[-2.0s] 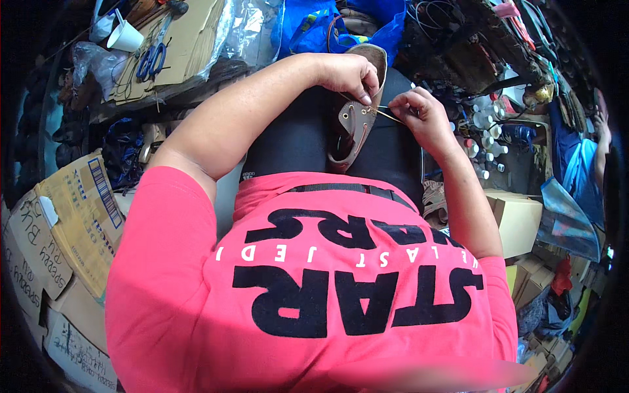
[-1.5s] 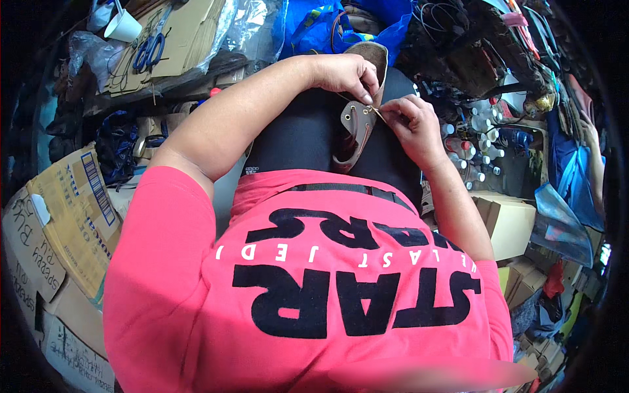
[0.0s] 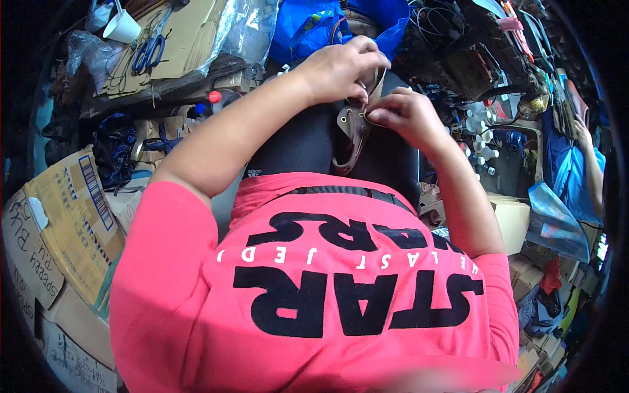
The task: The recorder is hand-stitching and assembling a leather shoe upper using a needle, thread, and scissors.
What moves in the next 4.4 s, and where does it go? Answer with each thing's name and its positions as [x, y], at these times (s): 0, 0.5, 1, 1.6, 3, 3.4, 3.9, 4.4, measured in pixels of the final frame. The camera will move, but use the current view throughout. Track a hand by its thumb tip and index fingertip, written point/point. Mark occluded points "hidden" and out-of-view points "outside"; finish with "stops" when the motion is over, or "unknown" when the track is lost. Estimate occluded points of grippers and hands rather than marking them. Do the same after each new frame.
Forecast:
brown leather shoe upper: [355, 120] [359, 108] [356, 105] [363, 88] [368, 122] stops
tan stitching thread: [367, 114] [372, 108] [371, 112] [392, 117] [382, 128] stops
left hand: [360, 93]/[380, 72] [279, 55]/[271, 70] [258, 42]/[253, 67] [361, 166]/[359, 110] [375, 105]/[381, 96] [371, 107]/[383, 106] [365, 113]/[389, 107] [366, 114]/[393, 109]
right hand: [381, 108]/[380, 106] [444, 88]/[431, 89] [463, 117]/[458, 136] [383, 91]/[396, 59] [402, 135]/[400, 128] [394, 130]/[390, 122] stops

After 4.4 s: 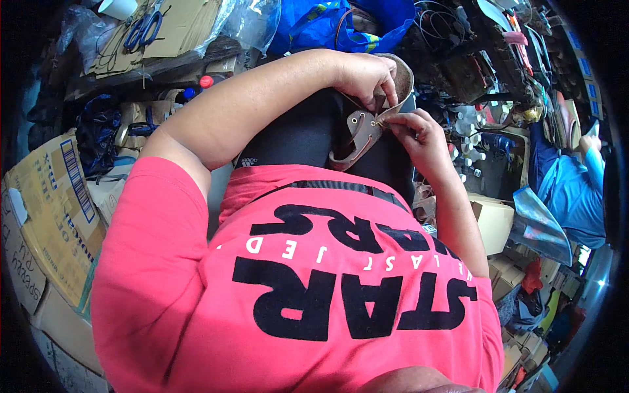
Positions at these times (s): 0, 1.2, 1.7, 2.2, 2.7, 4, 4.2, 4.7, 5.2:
tan stitching thread: [381, 124] [358, 104] [372, 113] [376, 118] [375, 117] [373, 116] [372, 115] [374, 115] [382, 119]
metal sewing needle: [383, 121] [371, 112] [373, 112] hidden hidden hidden hidden hidden hidden
left hand: [366, 109]/[393, 107] [328, 91]/[346, 87] [348, 103]/[359, 100] [347, 103]/[359, 104] [354, 105]/[361, 106] [345, 108]/[351, 107] [350, 115]/[351, 110] [361, 112]/[362, 106] [351, 102]/[354, 99]
right hand: [394, 129]/[390, 120] [392, 137]/[383, 122] [400, 134]/[386, 119] [400, 130]/[386, 119] [394, 125]/[382, 116] [389, 131]/[384, 116] [385, 131]/[383, 114] [379, 120]/[380, 113] [395, 131]/[400, 127]

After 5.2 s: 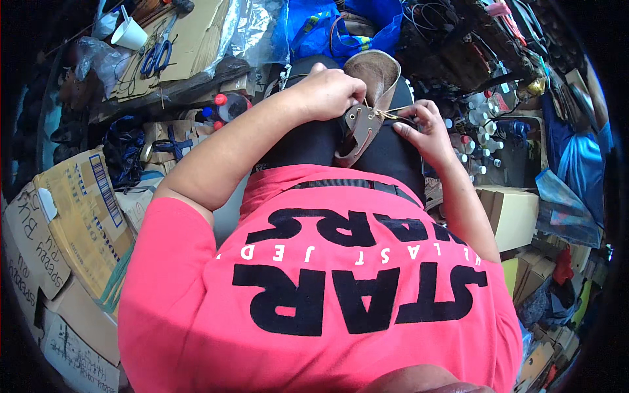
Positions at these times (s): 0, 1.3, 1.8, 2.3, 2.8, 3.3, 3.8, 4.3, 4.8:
brown leather shoe upper: [371, 104] [370, 105] [370, 105] [370, 105] [370, 105] [368, 118] stops
tan stitching thread: [384, 114] [374, 112] [381, 114] [384, 111] [383, 116] [400, 119] [386, 115] [377, 113] [380, 109]
metal sewing needle: hidden hidden hidden hidden hidden [400, 109] [385, 114] hidden hidden
left hand: [352, 102]/[355, 99] [261, 13]/[271, 20] [127, 41]/[124, 37] [321, 96]/[345, 68] [197, 58]/[194, 61] [383, 106]/[395, 87] [376, 111]/[381, 102] [372, 110]/[381, 107] [373, 97]/[381, 96]
right hand: [399, 125]/[404, 120] [460, 84]/[453, 82] [485, 168]/[483, 159] [429, 148]/[432, 131] [470, 168]/[471, 165] [410, 116]/[411, 109] [395, 116]/[394, 109] [389, 123]/[387, 117] [393, 114]/[390, 114]

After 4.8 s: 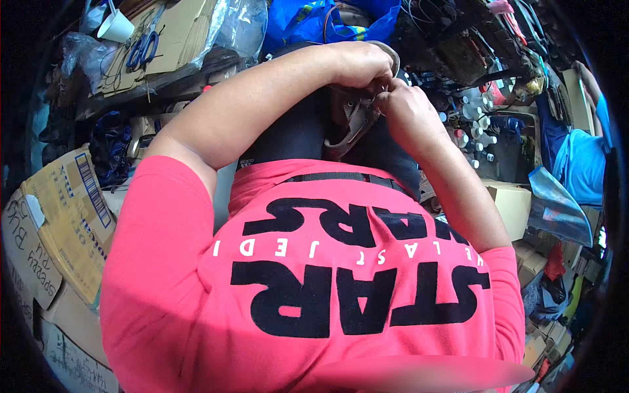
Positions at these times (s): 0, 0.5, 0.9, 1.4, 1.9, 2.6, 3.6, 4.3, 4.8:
brown leather shoe upper: [360, 108] [362, 98] [362, 94] [362, 94] [369, 83] [363, 109] [364, 108] stops
tan stitching thread: [374, 102] [382, 113] [375, 103] [381, 105] [400, 117] [389, 114] [380, 114] [381, 114] [376, 110]
left hand: [367, 89]/[376, 88] [338, 100]/[348, 80] [294, 16]/[289, 45] [267, 23]/[269, 42] [355, 149]/[361, 90] [379, 90]/[386, 70] [374, 92]/[382, 81] [365, 92]/[379, 93] [374, 95]/[384, 96]
right hand: [388, 108]/[385, 107] [390, 116]/[389, 108] [448, 89]/[431, 84] [448, 116]/[437, 130] [382, 88]/[395, 57] [387, 99]/[400, 93] [402, 124]/[395, 112] [401, 121]/[393, 110] [393, 122]/[387, 110]

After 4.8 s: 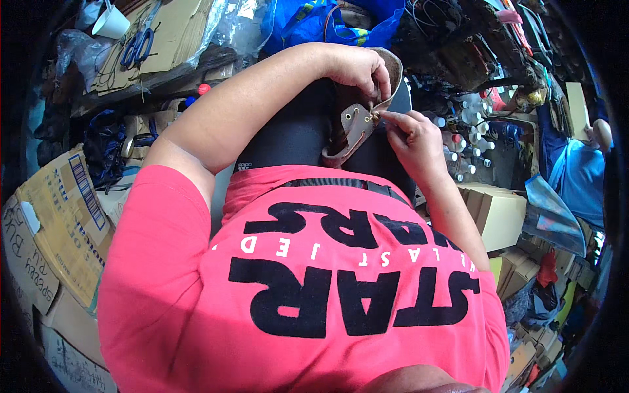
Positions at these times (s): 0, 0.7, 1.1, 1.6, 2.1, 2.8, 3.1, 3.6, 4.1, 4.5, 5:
tan stitching thread: [374, 116] [379, 115] [373, 111] [338, 84] [368, 107] [371, 112] [372, 112] [373, 112] [378, 112] [386, 117] [369, 111]
left hand: [373, 100]/[383, 101] [365, 108]/[384, 100] [363, 96]/[387, 73] [279, 50]/[288, 44] [341, 97]/[350, 93] [341, 100]/[354, 102] [357, 101]/[364, 101] [346, 101]/[356, 95] [349, 100]/[350, 93] [354, 100]/[358, 99] [347, 102]/[351, 102]
right hand: [392, 129]/[386, 116] [398, 119]/[384, 110] [384, 119]/[379, 110] [385, 132]/[375, 117] [392, 125]/[381, 113] [392, 119]/[379, 108] [392, 120]/[377, 107] [380, 121]/[379, 108] [388, 118]/[392, 117] [413, 135]/[417, 134] [393, 116]/[388, 113]

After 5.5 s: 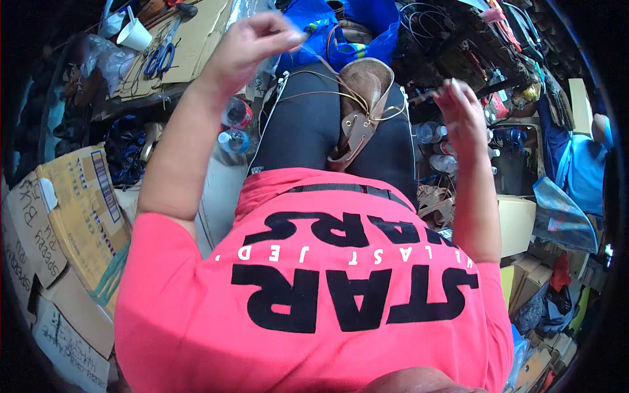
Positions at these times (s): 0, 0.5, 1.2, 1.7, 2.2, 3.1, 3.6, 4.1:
left hand: [295, 40]/[295, 47] [125, 43]/[123, 40] [289, 78]/[282, 86] [199, 53]/[198, 63] [321, 69]/[333, 41] [368, 114]/[373, 110] [358, 113]/[371, 111] [356, 95]/[367, 73]
right hand: [454, 86]/[445, 87] [486, 180]/[485, 169] [419, 146]/[424, 144] [397, 135]/[401, 124] [440, 140]/[437, 130] [388, 129]/[385, 122] [387, 124]/[383, 122] [387, 112]/[386, 114]

